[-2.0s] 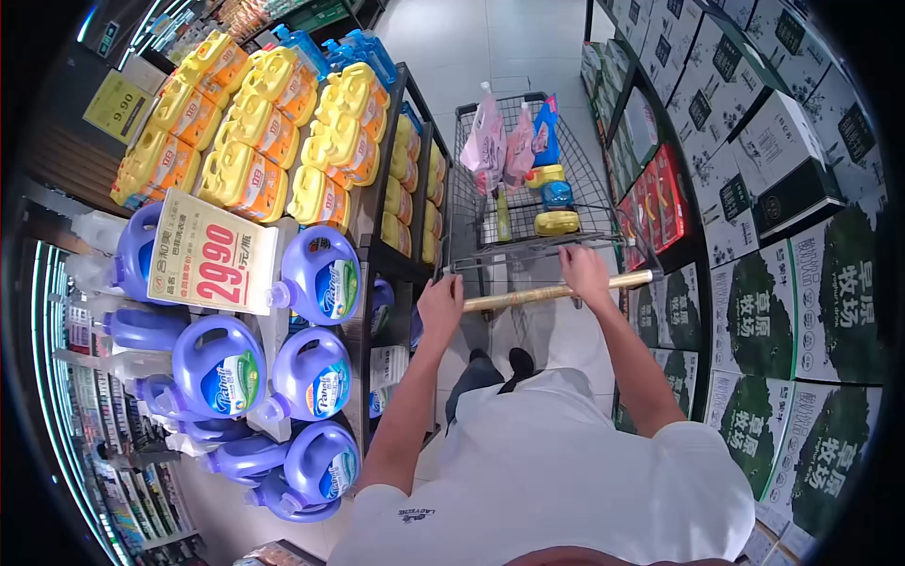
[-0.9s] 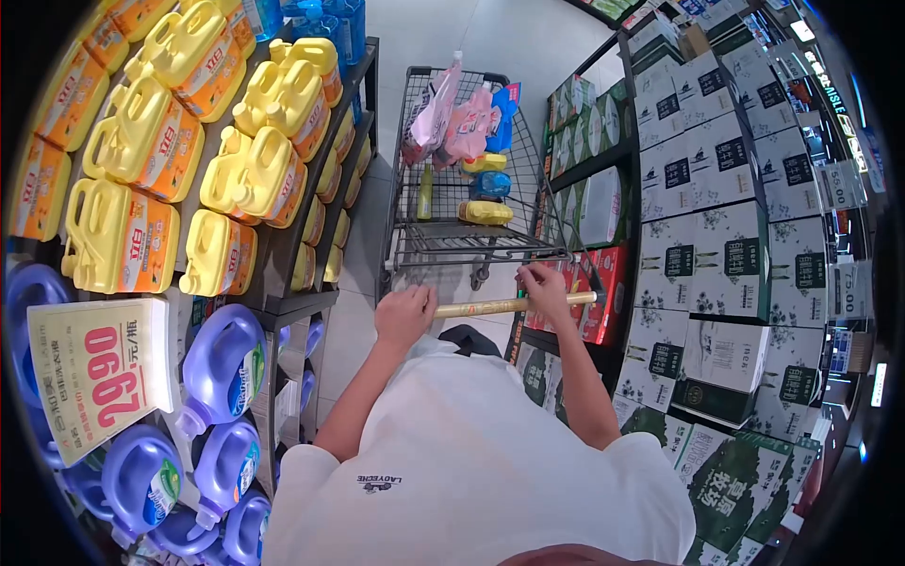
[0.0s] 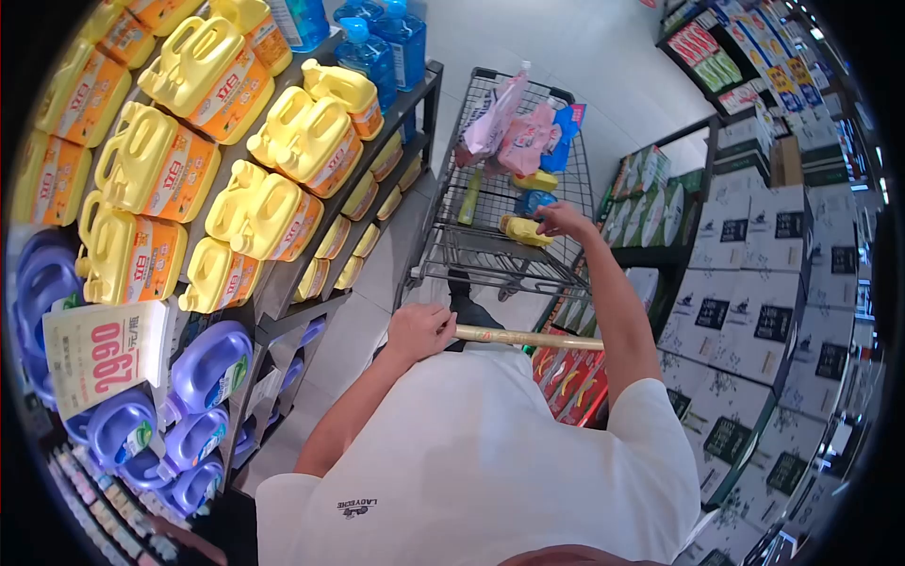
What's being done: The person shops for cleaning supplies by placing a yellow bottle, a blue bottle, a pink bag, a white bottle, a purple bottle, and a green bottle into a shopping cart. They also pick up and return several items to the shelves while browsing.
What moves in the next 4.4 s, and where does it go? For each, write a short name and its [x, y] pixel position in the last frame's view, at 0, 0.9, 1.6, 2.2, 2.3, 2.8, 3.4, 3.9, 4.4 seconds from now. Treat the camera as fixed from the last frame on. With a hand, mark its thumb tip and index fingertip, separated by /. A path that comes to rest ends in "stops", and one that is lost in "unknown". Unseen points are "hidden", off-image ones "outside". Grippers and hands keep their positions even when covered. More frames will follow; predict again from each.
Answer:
wire shopping cart: [512, 201] [505, 166] [442, 211] [442, 211] [442, 211] [442, 211] [442, 211] [478, 166] [530, 162]
yellow detergent jug with orange label: [526, 231] [534, 197] [323, 253] [246, 300] stops
left hand: [453, 316]/[440, 326] [484, 283]/[470, 290] [341, 301]/[335, 281] [276, 319]/[272, 309] [277, 318]/[273, 315] [279, 313]/[253, 321] [323, 309]/[317, 304] [466, 298]/[464, 290] [495, 285]/[486, 284]
right hand: [537, 207]/[535, 216] [541, 191]/[546, 182] [319, 251]/[333, 218] [231, 310]/[222, 292] [229, 300]/[217, 286] [234, 300]/[216, 298] [231, 249]/[208, 238] [576, 240]/[591, 216] [589, 245]/[599, 238]

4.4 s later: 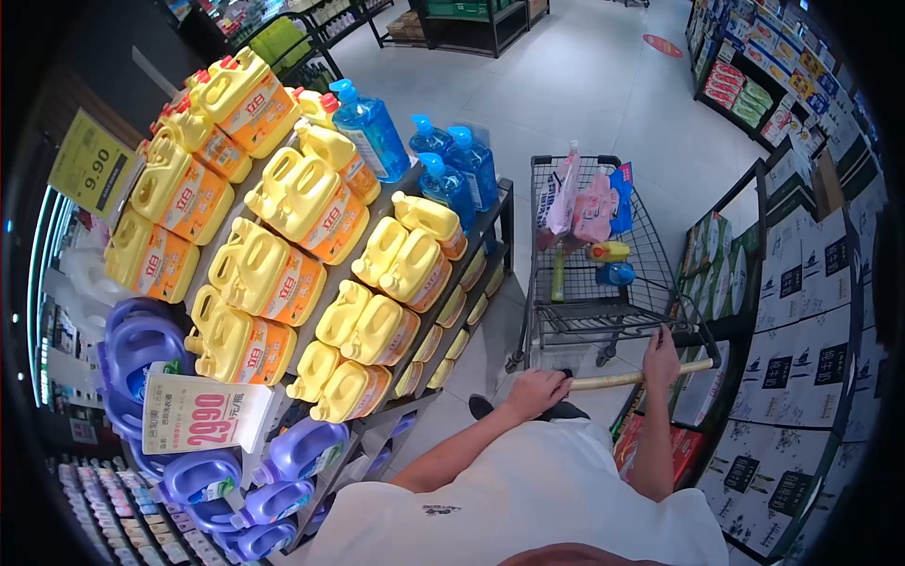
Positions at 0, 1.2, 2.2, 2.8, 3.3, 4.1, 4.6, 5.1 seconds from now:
wire shopping cart: [594, 272] [626, 193] [579, 116] [550, 75] [515, 61] [459, 42] [435, 38] [427, 39]
blue pump bottle: [614, 275] [614, 275] [614, 275] [614, 275] [614, 275] [614, 275] [614, 275] [460, 102]
left hand: [570, 384]/[562, 384] [605, 280]/[594, 288] [605, 184]/[599, 197] [568, 134]/[565, 144] [538, 105]/[536, 114] [499, 74]/[500, 81] [478, 68]/[479, 73] [470, 67]/[472, 72]
right hand: [654, 336]/[663, 327] [662, 247]/[660, 244] [639, 155]/[637, 157] [598, 112]/[595, 113] [565, 84]/[563, 86] [507, 52]/[510, 59] [469, 93]/[470, 96] [468, 98]/[466, 101]

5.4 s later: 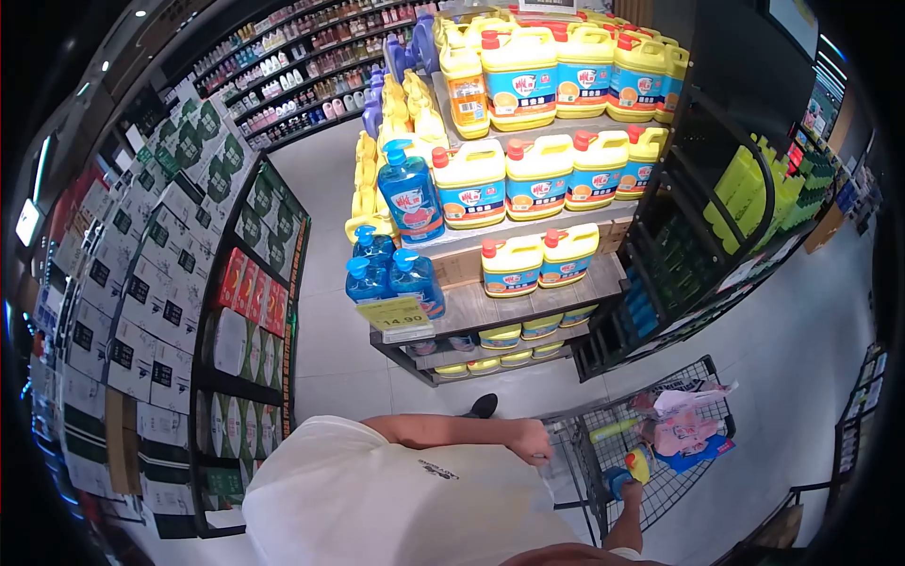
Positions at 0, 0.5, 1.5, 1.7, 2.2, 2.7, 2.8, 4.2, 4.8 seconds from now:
wire shopping cart: [639, 446] [625, 431] [624, 391] [624, 391] [624, 391] [624, 391] [624, 391] [640, 433] [635, 437]
blue pump bottle: [617, 483] [630, 471] [465, 281] [466, 283] [466, 279] stops
left hand: [543, 463]/[539, 459] [542, 460]/[537, 453] [470, 316]/[471, 312] [466, 307]/[466, 304] [465, 310]/[462, 303] [468, 317]/[461, 311] [473, 325]/[466, 317] [574, 445]/[555, 441] [579, 446]/[556, 441]
right hand: [624, 484]/[624, 483] [639, 477]/[650, 467] [461, 261]/[464, 250] [450, 253]/[451, 244] [452, 249]/[453, 238] [455, 252]/[460, 229] [466, 246]/[472, 224] [602, 471]/[601, 470] [611, 470]/[616, 474]

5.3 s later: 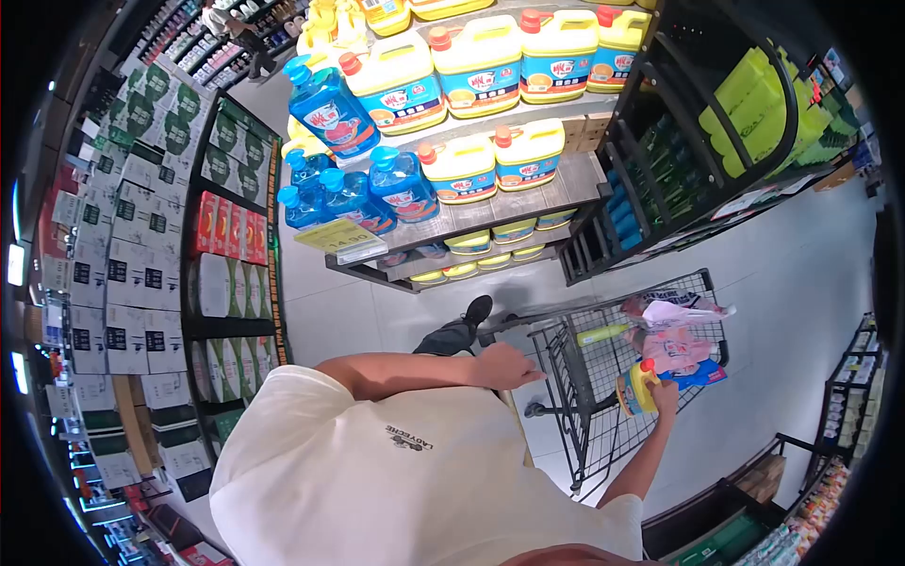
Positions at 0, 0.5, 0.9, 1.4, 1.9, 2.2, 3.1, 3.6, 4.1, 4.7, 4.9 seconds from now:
wire shopping cart: [622, 368] [619, 353] [619, 353] [619, 353] [619, 353] [619, 353] [619, 353] [615, 370] [609, 372] [627, 376] [642, 373]
yellow jug with red cap and blue label: [639, 389] [622, 301] [596, 160] [591, 146] [587, 141] [595, 143] stops
lime green spray bottle: [602, 334] [602, 334] [602, 334] [602, 334] [602, 334] [602, 334] [602, 334] [602, 334] [602, 337] [618, 354] [635, 380]
left hand: [541, 377]/[521, 373] [569, 315]/[567, 283] [567, 226]/[557, 184] [473, 239]/[482, 203] [384, 155]/[385, 134] [388, 157]/[391, 141] [463, 243]/[468, 227] [506, 339]/[524, 323] [495, 351]/[509, 337] [513, 355]/[525, 341] [535, 355]/[551, 340]
right hand: [649, 381]/[655, 385] [639, 305]/[652, 289] [626, 158]/[621, 147] [607, 125]/[598, 115] [616, 131]/[605, 110] [633, 164]/[631, 145] [659, 418]/[665, 413] [622, 401]/[622, 400] [583, 341]/[587, 333] [601, 356]/[605, 351] [628, 376]/[642, 366]

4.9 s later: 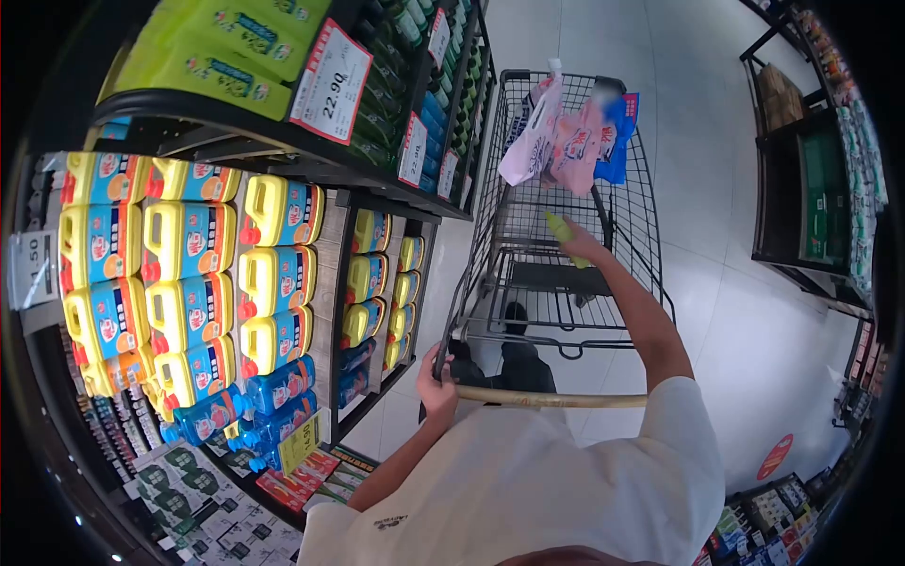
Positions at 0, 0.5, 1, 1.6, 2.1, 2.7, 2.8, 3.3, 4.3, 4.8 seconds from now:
wire shopping cart: [559, 233] [573, 155] [559, 76] [535, 28] outside outside outside outside outside outside
lime green spray bottle: [568, 239] [646, 176] outside outside outside stops
left hand: [445, 367]/[439, 344] [470, 257]/[462, 235] [486, 161]/[475, 144] [494, 103]/[484, 91] outside outside outside [497, 11]/outside [560, 9]/[552, 20] outside
right hand: [559, 245]/[562, 219] [637, 169]/[631, 169] outside unknown

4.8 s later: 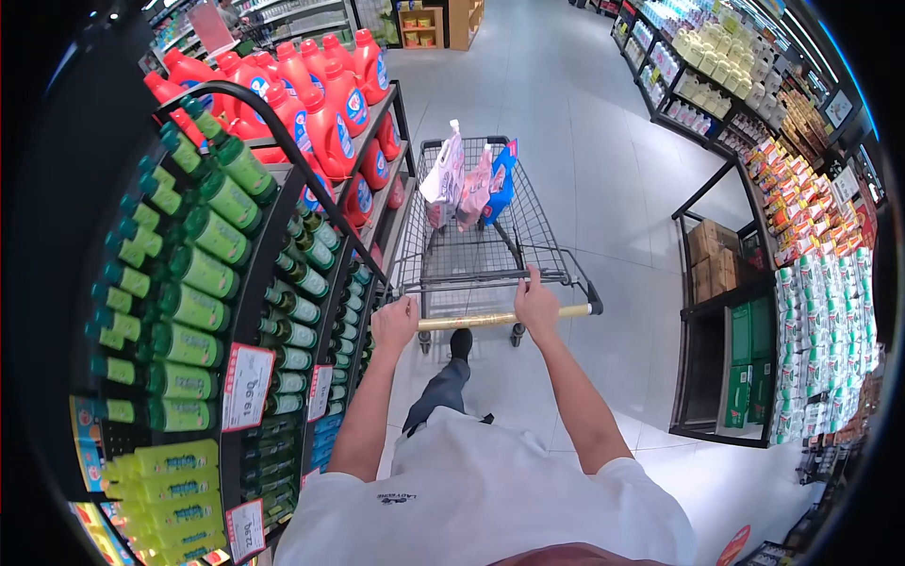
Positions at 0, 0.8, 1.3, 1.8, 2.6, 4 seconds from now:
wire shopping cart: [478, 238] [469, 90] [465, 45] [441, 28] [387, 19] [291, 43]
left hand: [416, 298]/[409, 310] [437, 141]/[430, 153] [439, 90]/[435, 99] [439, 65]/[437, 73] [397, 44]/[398, 50] [304, 56]/[306, 60]
right hand: [522, 283]/[530, 268] [519, 136]/[517, 132] [500, 81]/[498, 79] [486, 51]/[484, 51] [432, 32]/[429, 32] [328, 44]/[332, 47]

